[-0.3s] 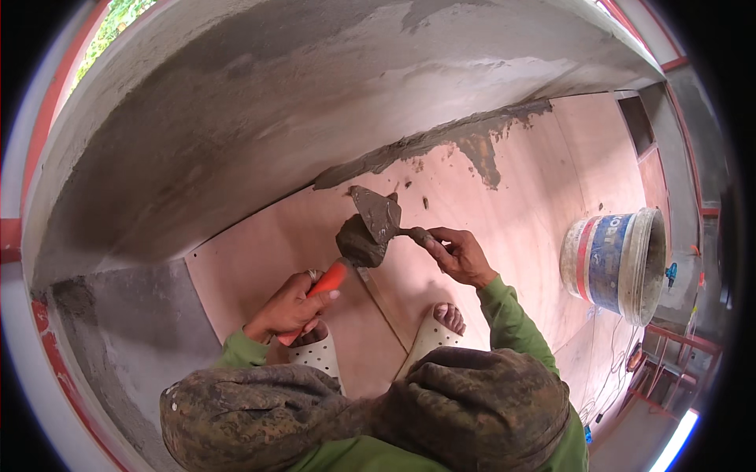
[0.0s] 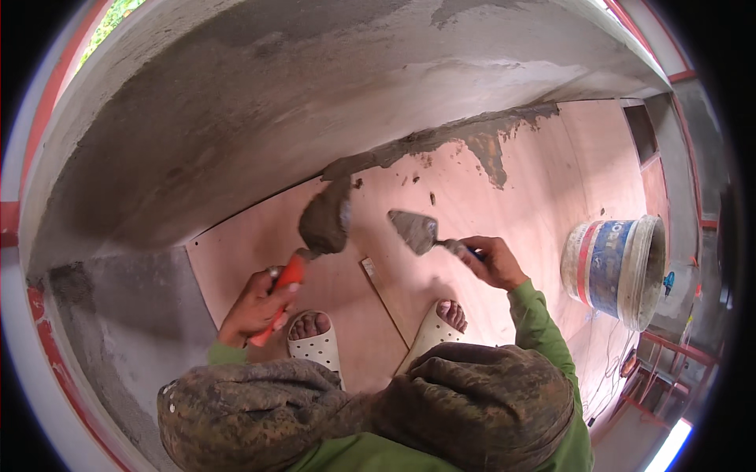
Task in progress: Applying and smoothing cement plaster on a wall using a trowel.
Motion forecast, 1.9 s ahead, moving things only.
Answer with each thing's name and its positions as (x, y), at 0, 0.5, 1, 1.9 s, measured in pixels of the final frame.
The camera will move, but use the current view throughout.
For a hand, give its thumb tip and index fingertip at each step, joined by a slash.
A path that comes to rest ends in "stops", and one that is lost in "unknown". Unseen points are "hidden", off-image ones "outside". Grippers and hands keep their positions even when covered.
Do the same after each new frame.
orange-handled trowel: (304, 256) (274, 251) (266, 261) (251, 269)
small pointed trowel with blue handle: (435, 241) (459, 238) (427, 197) (386, 202)
left hand: (299, 286)/(297, 284) (269, 287)/(265, 280) (261, 298)/(259, 289) (250, 303)/(249, 294)
right hand: (461, 249)/(460, 244) (459, 254)/(455, 256) (424, 206)/(418, 217) (388, 215)/(386, 228)

